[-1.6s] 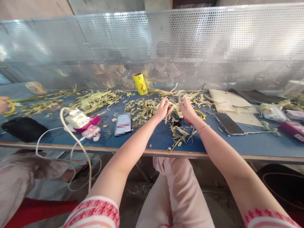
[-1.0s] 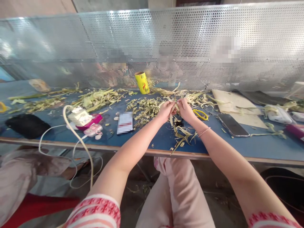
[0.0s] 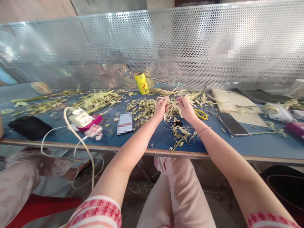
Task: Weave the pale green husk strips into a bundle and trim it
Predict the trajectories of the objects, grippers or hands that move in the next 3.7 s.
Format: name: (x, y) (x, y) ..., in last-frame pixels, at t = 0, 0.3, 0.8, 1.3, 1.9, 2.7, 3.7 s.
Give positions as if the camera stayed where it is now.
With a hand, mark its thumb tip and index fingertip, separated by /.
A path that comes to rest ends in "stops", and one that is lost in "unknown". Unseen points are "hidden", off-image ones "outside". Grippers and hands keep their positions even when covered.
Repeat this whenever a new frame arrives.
left hand: (167, 96)/(167, 102) (174, 99)/(171, 104) (178, 103)/(174, 108) (171, 96)/(171, 103) (177, 102)/(177, 107) (177, 101)/(176, 105) (172, 98)/(171, 103)
right hand: (179, 102)/(175, 101) (176, 104)/(174, 104) (179, 103)/(179, 102) (177, 103)/(178, 102) (181, 101)/(182, 101) (177, 101)/(176, 103) (178, 101)/(178, 101)

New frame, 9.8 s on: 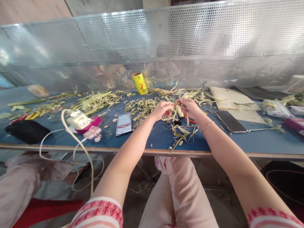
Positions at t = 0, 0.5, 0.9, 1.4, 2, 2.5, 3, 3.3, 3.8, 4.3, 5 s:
pale green husk strip bundle: (177, 108) (178, 108) (171, 107) (170, 106) (178, 107) (176, 105) stops
left hand: (175, 106)/(171, 110) (179, 108)/(174, 111) (170, 99)/(168, 102) (169, 101)/(169, 102) (174, 108)/(174, 107) (175, 109)/(173, 111) (173, 107)/(173, 108) (173, 103)/(172, 106) (175, 109)/(174, 111) (174, 101)/(174, 106) (173, 102)/(171, 105)
right hand: (177, 100)/(178, 102) (177, 103)/(176, 102) (175, 106)/(171, 100) (170, 111)/(166, 110) (177, 99)/(173, 103) (175, 101)/(174, 106) (176, 102)/(179, 101) (179, 103)/(178, 99) (174, 104)/(178, 106) (172, 105)/(177, 105) (187, 91)/(179, 99)

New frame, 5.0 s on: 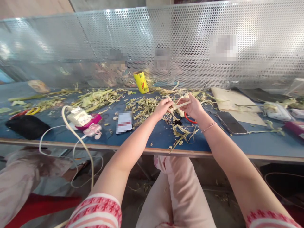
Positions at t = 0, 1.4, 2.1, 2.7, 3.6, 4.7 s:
left hand: (174, 101)/(172, 105) (171, 102)/(174, 104) (173, 100)/(172, 102) (172, 100)/(171, 103) (172, 102)/(173, 104) (168, 98)/(167, 101)
right hand: (188, 91)/(180, 98) (175, 105)/(178, 105) (176, 103)/(177, 105) (176, 100)/(179, 103) (176, 99)/(175, 103) (175, 99)/(178, 102)

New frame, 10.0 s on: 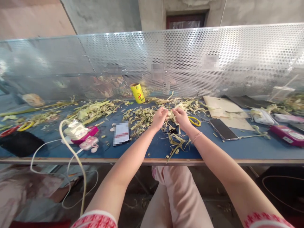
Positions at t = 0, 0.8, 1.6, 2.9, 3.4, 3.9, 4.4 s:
left hand: (166, 107)/(164, 111) (174, 115)/(169, 111) (167, 108)/(165, 112) (172, 112)/(170, 117) (171, 110)/(168, 115) (171, 109)/(170, 113) (172, 111)/(170, 114)

